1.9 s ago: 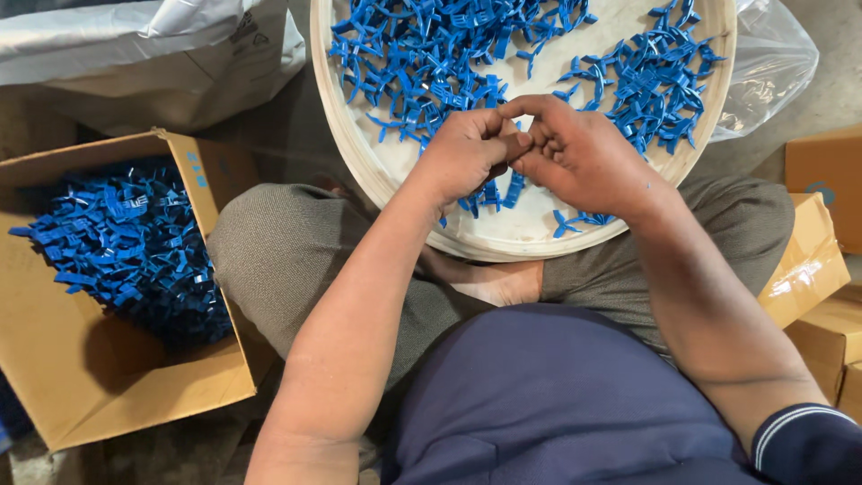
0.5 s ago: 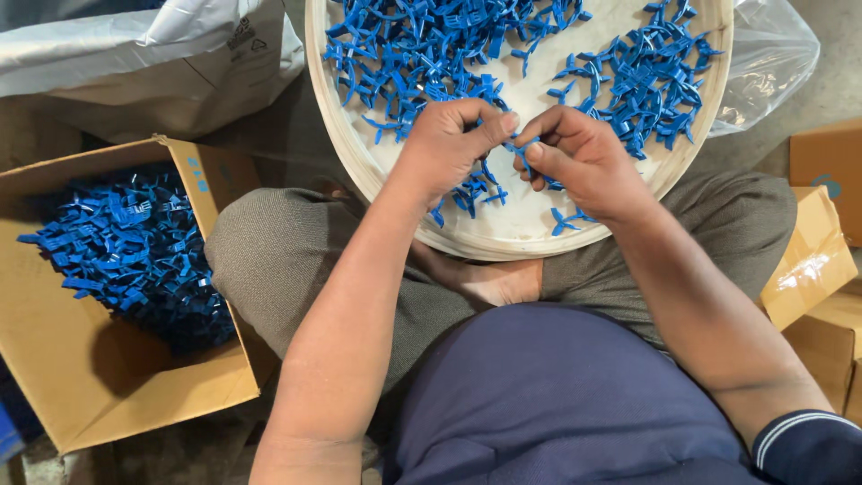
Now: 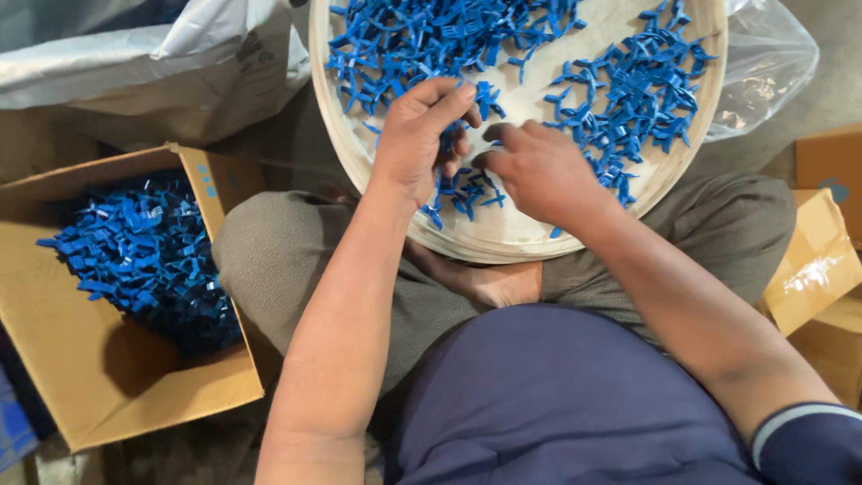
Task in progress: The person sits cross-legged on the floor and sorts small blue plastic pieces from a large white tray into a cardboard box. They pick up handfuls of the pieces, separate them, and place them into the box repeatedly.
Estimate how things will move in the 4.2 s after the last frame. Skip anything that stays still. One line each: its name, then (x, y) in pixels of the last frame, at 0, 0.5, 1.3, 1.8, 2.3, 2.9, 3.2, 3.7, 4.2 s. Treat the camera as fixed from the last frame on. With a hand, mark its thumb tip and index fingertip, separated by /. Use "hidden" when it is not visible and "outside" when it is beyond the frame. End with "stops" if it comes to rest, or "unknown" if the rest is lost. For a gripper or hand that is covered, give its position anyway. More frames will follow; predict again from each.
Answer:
small bunch of blue plastic pieces: (451, 135) (445, 135) (435, 134) (458, 141) (459, 143) (466, 144) (445, 123) (444, 141) (399, 116)
left hand: (465, 91)/(467, 103) (519, 137)/(507, 154) (442, 82)/(445, 74) (478, 97)/(482, 102) (483, 102)/(485, 105) (481, 85)/(493, 111) (450, 56)/(459, 78) (437, 66)/(460, 97) (394, 57)/(399, 52)
right hand: (501, 175)/(488, 170) (534, 148)/(538, 135) (475, 196)/(484, 177) (530, 158)/(521, 151) (526, 176)/(520, 156) (517, 144)/(516, 118) (508, 192)/(518, 174) (496, 157)/(494, 114) (458, 223)/(455, 209)

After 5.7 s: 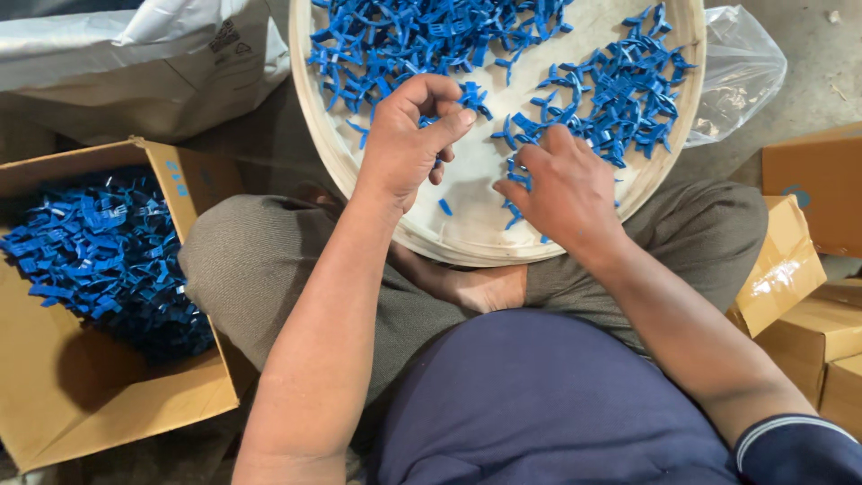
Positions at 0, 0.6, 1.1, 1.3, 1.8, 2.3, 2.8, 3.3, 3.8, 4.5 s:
small bunch of blue plastic pieces: (427, 123) (418, 126) (410, 128) (406, 122) (400, 123) (381, 119) (373, 119) (367, 112) stops
left hand: (471, 117)/(459, 100) (497, 129)/(492, 147) (405, 88)/(399, 90) (408, 84)/(407, 69) (383, 79)/(398, 82) (365, 58)/(370, 89) (329, 53)/(354, 92) (329, 55)/(346, 64) (333, 55)/(351, 87) (326, 55)/(345, 89)
right hand: (503, 190)/(525, 169) (505, 154)/(511, 138) (511, 135)/(521, 105) (477, 135)/(477, 98) (502, 153)/(500, 114) (465, 195)/(468, 179) (429, 181)/(422, 140) (478, 193)/(476, 180) (476, 216)/(468, 202) (426, 197)/(421, 175)

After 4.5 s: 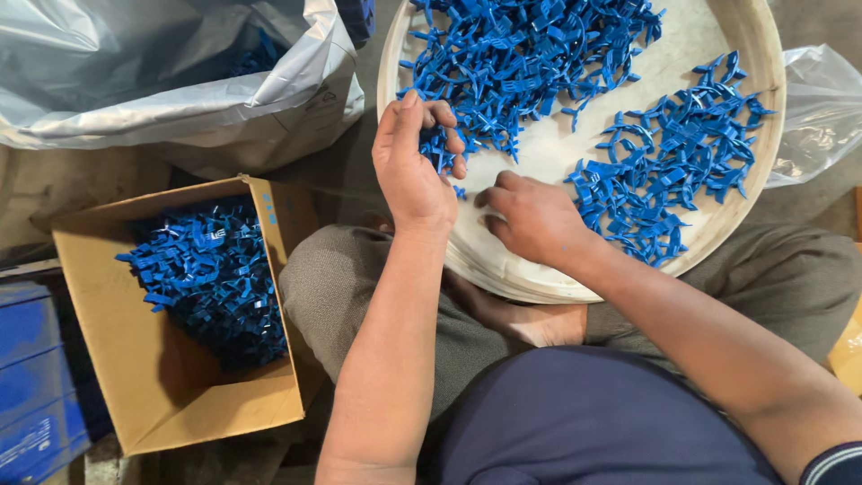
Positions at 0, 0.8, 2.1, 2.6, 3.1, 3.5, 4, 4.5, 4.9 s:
small bunch of blue plastic pieces: (435, 147) (441, 152) (447, 169) (457, 157) (411, 144) (410, 142) (423, 148) (455, 186) (459, 204)
left hand: (407, 99)/(421, 127) (420, 101)/(431, 113) (424, 115)/(448, 128) (448, 110)/(454, 119) (390, 98)/(390, 106) (390, 95)/(390, 102) (415, 101)/(412, 109) (445, 132)/(455, 145) (457, 164)/(451, 162)
right hand: (484, 223)/(481, 202) (508, 204)/(521, 195) (551, 127)/(556, 112) (534, 271)/(526, 255) (504, 223)/(497, 195) (477, 229)/(459, 202) (501, 223)/(487, 210) (512, 160)/(508, 152) (509, 210)/(515, 191)

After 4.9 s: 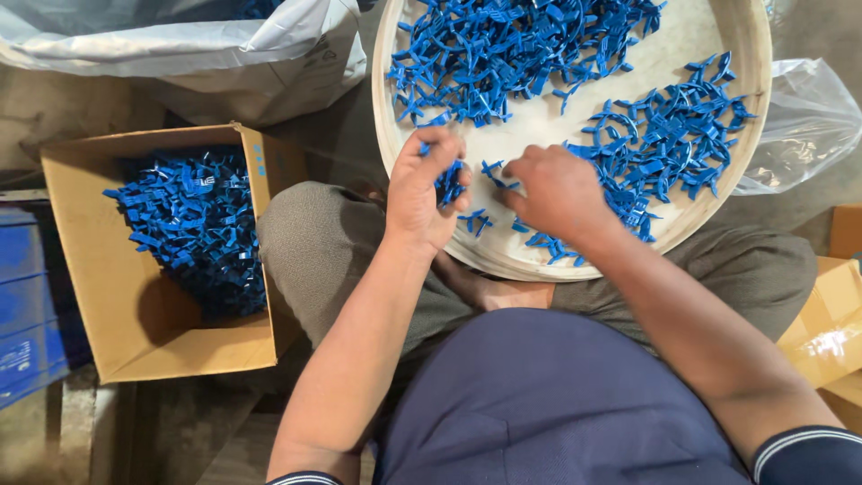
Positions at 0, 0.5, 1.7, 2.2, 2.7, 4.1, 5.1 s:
small bunch of blue plastic pieces: (448, 181) (478, 188) (443, 160) (457, 165) (452, 155) (384, 104) hidden
left hand: (450, 139)/(444, 137) (498, 143)/(498, 153) (442, 120)/(442, 117) (442, 112)/(463, 122) (469, 130)/(460, 119) (379, 71)/(374, 75) (508, 236)/(508, 205)
right hand: (498, 193)/(506, 175) (512, 184)/(518, 176) (476, 243)/(494, 232) (552, 92)/(560, 69) (564, 153)/(550, 148) (576, 190)/(583, 174) (589, 217)/(594, 212)

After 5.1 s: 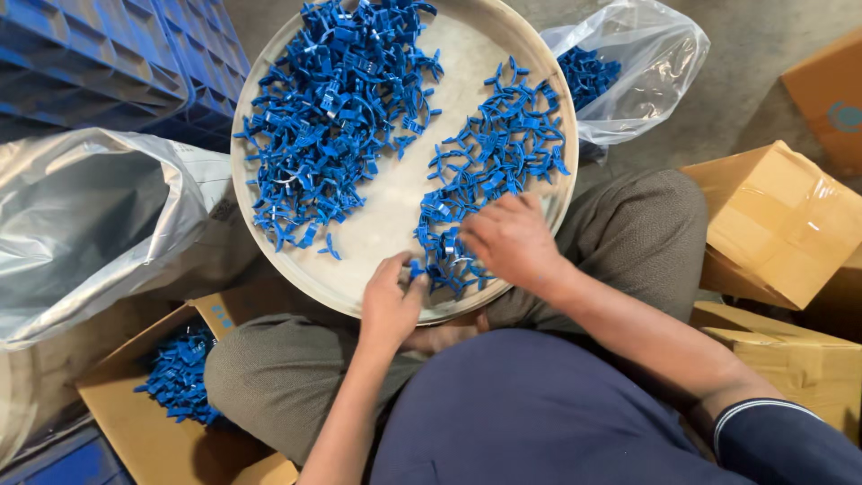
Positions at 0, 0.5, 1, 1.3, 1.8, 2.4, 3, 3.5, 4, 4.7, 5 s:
handful of blue plastic pieces: (451, 259) (451, 259) (437, 250) (434, 219) (459, 217) (574, 116) hidden hidden hidden hidden hidden
left hand: (423, 281)/(409, 255) (416, 305)/(359, 235) (425, 282)/(418, 218) (426, 248)/(411, 197) (461, 262)/(442, 210) (394, 295)/(360, 268) (412, 290)/(374, 266) (418, 281)/(379, 257) (418, 280)/(385, 254) stops
right hand: (464, 239)/(467, 232) (481, 276)/(469, 202) (460, 258)/(436, 215) (434, 244)/(423, 195) (457, 178)/(433, 187) (607, 83)/(566, 85) (620, 12)/(629, 3) (390, 159)/(405, 114) (399, 155)/(397, 111) (400, 146)/(390, 109) (415, 180)/(427, 155)

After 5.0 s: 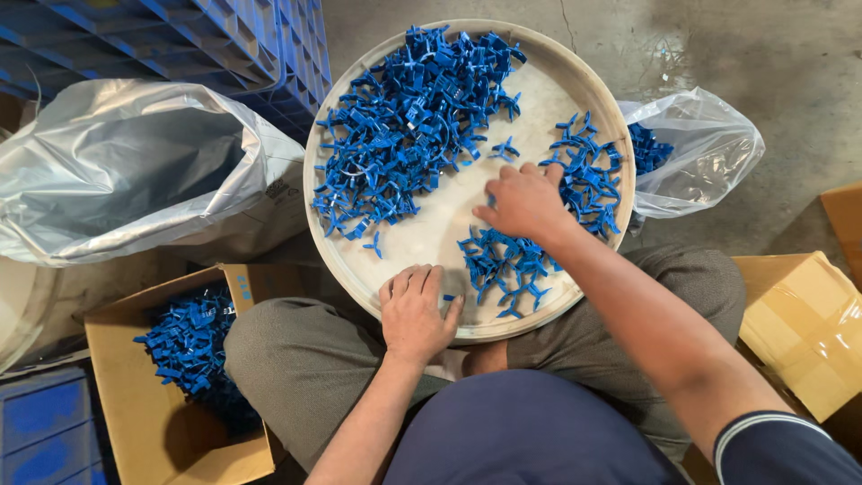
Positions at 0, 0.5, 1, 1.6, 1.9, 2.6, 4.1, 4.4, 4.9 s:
handful of blue plastic pieces: (508, 260) (508, 260) (508, 260) (505, 265) (505, 271) (531, 252) (628, 217) (677, 201) (695, 150)
left hand: (458, 298)/(438, 266) (458, 297)/(438, 269) (458, 295)/(440, 267) (477, 304)/(464, 223) (480, 310)/(475, 234) (473, 302)/(492, 218) (508, 248)/(498, 209) (497, 327)/(471, 257) (491, 313)/(460, 255)
right hand: (479, 210)/(493, 192) (480, 166)/(474, 138) (495, 163)/(493, 152) (500, 251)/(484, 213) (538, 270)/(512, 253) (536, 302)/(519, 214) (566, 193)/(534, 194) (598, 179)/(563, 176) (701, 135)/(669, 144)

